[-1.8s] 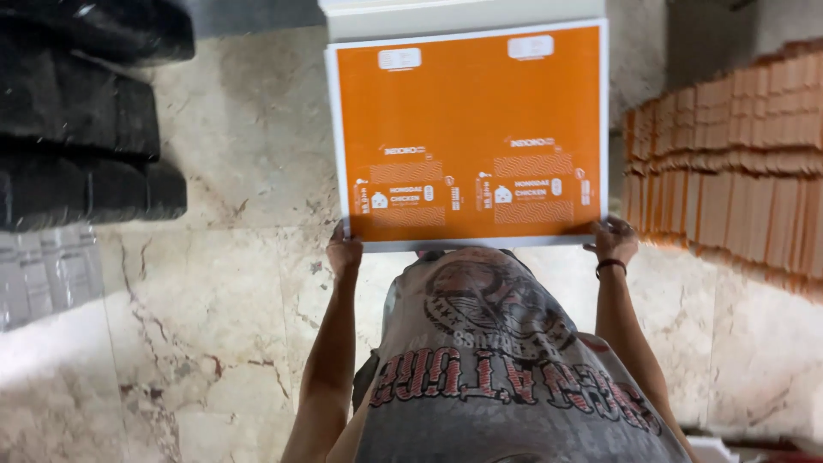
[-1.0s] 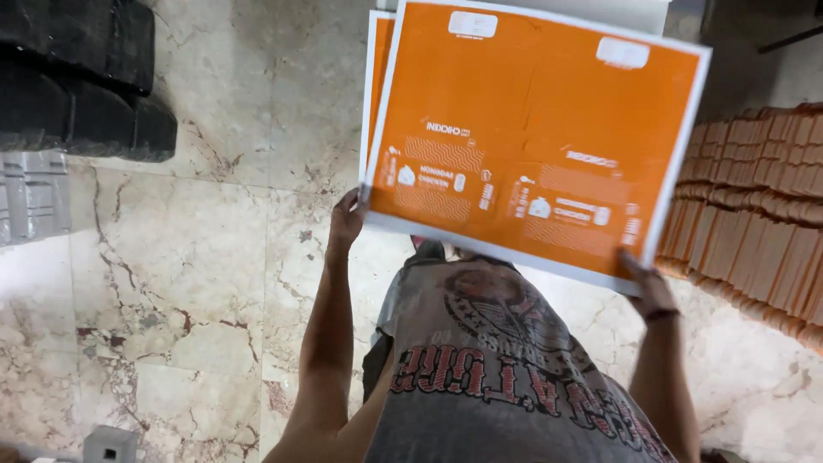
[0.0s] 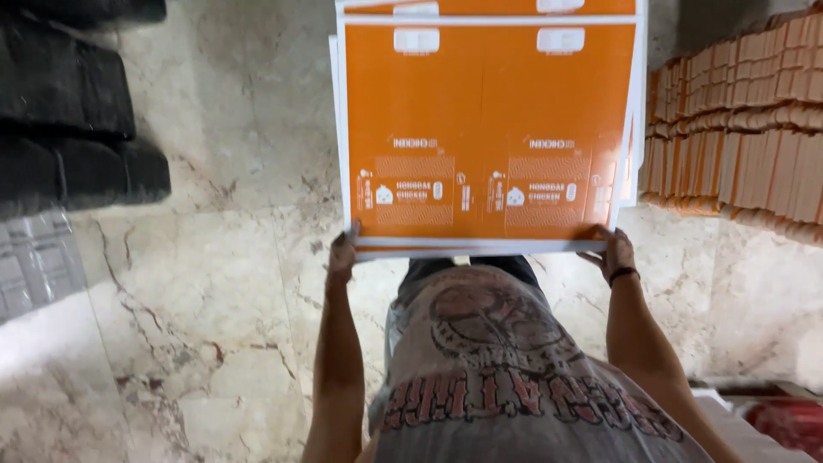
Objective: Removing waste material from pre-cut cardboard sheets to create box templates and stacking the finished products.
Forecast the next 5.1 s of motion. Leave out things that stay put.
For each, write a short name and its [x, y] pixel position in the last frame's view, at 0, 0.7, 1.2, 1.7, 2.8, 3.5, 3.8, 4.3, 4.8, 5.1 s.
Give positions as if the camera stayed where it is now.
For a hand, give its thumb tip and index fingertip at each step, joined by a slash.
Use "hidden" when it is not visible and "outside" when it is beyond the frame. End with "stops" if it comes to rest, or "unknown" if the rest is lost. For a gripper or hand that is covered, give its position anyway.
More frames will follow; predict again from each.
bunch of orange printed die-cut cardboard sheets: [486, 136] [617, 74] [574, 150] [519, 121] [503, 140] [497, 136] [491, 133] [488, 133] [505, 135] [513, 133]
left hand: [367, 223]/[365, 227] [142, 20]/[240, 55] [201, 68]/[227, 80] [315, 227]/[308, 210] [384, 220]/[352, 195] [347, 66]/[355, 48] [350, 67]/[355, 47] [577, 208]/[591, 149] [590, 214]/[608, 141] [580, 199]/[612, 142]
right hand: [598, 225]/[605, 227] outside outside [734, 224]/[749, 208] [616, 202]/[611, 206] [619, 223]/[607, 221] [622, 221]/[610, 220] [593, 219]/[584, 227] [597, 221]/[592, 234] [603, 223]/[599, 234]

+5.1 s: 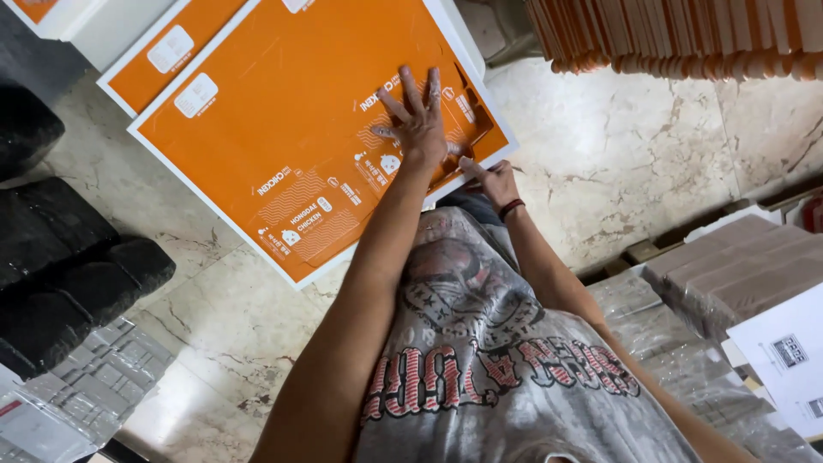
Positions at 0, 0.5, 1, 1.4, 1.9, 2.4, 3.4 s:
bunch of orange printed die-cut cardboard sheets: [324, 118] [319, 110] [314, 116] [321, 116] [314, 103] [321, 121] [325, 127]
left hand: [433, 144]/[432, 69] [449, 107]/[418, 25] [432, 57]/[373, 7] [438, 51]/outside [428, 47]/outside [375, 147]/[349, 86] [360, 182]/[334, 122]
right hand: [465, 158]/[469, 169] [461, 120]/[490, 133] [461, 40]/[465, 75] [461, 40]/[463, 65] [452, 30]/[449, 70] [497, 138]/[488, 149] [393, 222]/[387, 215]

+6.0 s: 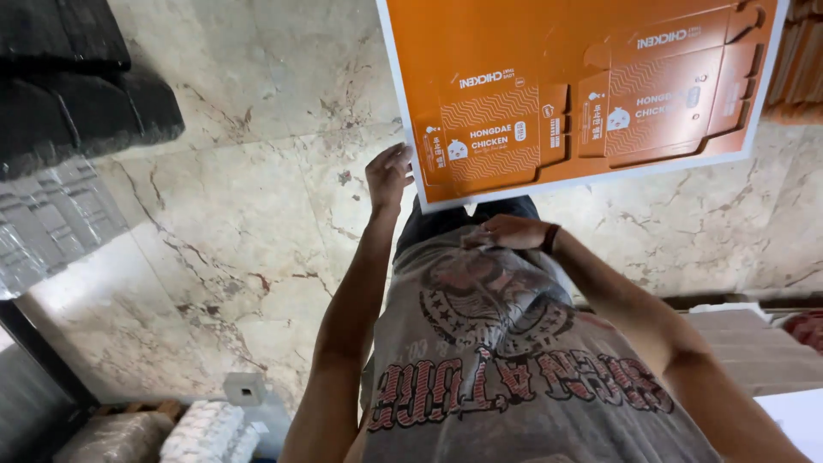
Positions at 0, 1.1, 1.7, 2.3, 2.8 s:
bunch of orange printed die-cut cardboard sheets: [579, 39] [568, 32] [556, 49] [571, 39] [578, 45]
left hand: [411, 147]/[403, 144] [396, 95]/[421, 119] [402, 82]/[426, 121] [464, 184]/[467, 177] [547, 79]/[501, 23]
right hand: [466, 231]/[463, 236] [403, 94]/[438, 113] [452, 111]/[438, 95] [544, 144]/[570, 139] [574, 94]/[565, 123]

